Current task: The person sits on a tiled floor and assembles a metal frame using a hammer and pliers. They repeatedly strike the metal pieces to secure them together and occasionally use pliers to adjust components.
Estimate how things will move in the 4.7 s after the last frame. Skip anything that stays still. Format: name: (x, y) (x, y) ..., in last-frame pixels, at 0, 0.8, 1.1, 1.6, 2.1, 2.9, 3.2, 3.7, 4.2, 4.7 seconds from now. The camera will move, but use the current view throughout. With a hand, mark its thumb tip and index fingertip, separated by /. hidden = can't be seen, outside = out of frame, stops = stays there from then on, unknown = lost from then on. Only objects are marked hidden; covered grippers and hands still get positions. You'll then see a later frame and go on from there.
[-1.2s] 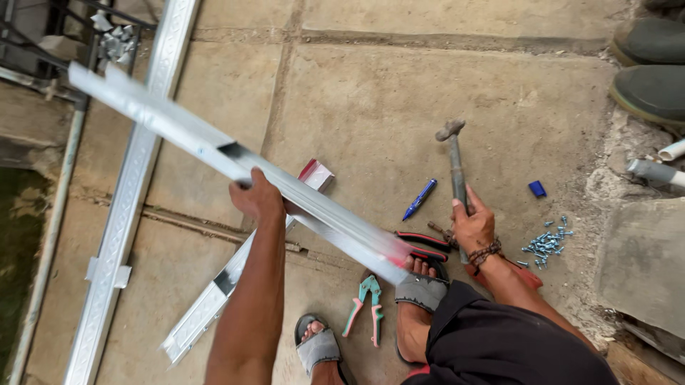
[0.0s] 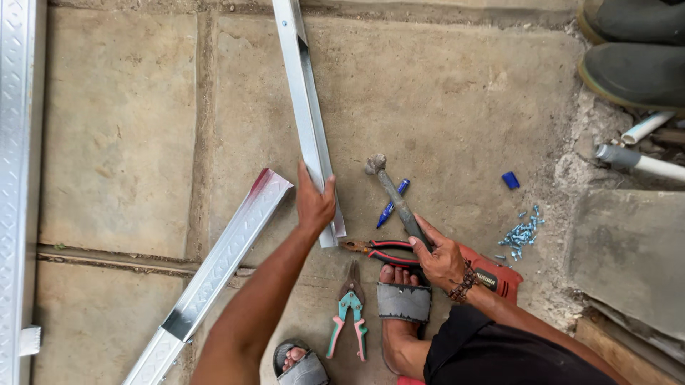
short metal channel with red-painted end: (306, 102) (314, 103) (311, 104) (307, 100) (309, 99) (307, 92) (306, 93) (304, 90) (299, 89) (294, 94)
hammer: (400, 205) (381, 230) (382, 229) (377, 230) (380, 230) (379, 231) (379, 232) (382, 223) (415, 189) (435, 155)
left hand: (335, 159)/(297, 140) (331, 130)/(311, 117) (325, 128)/(308, 116) (325, 126)/(306, 114) (324, 131)/(308, 120) (323, 126)/(306, 117) (320, 128)/(305, 117) (320, 129)/(306, 118) (307, 129)/(304, 124) (309, 155)/(298, 148)
right hand: (409, 237)/(415, 211) (396, 260)/(397, 230) (394, 261)/(394, 233) (398, 259)/(397, 232) (394, 256)/(394, 229) (398, 259)/(396, 231) (398, 261)/(396, 235) (398, 256)/(399, 229) (419, 213)/(428, 183) (439, 180)/(449, 155)

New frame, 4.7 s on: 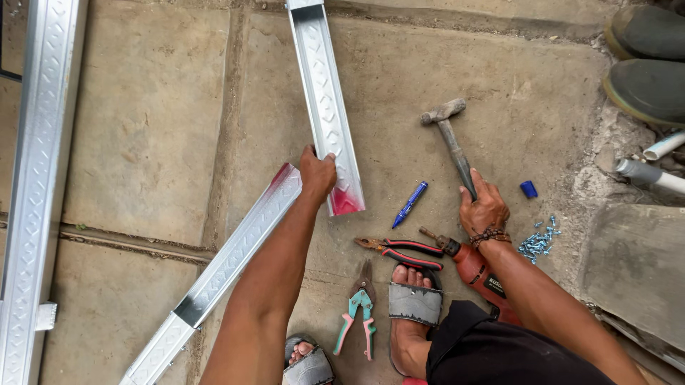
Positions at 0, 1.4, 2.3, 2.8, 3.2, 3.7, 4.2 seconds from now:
short metal channel with red-painted end: (322, 91) (84, 384) (236, 326) (231, 331) (232, 329) (226, 335) (226, 335)
hammer: (458, 158) (450, 187) stops
left hand: (333, 151)/(322, 144) outside (214, 359)/(198, 339) (206, 361)/(188, 347) (209, 362)/(190, 345) (231, 362)/(194, 338) outside/(106, 382)
right hand: (460, 183)/(472, 159) (241, 342)/(204, 286) (277, 310)/(240, 291) (267, 317)/(231, 292) (259, 285)/(235, 270) outside unknown

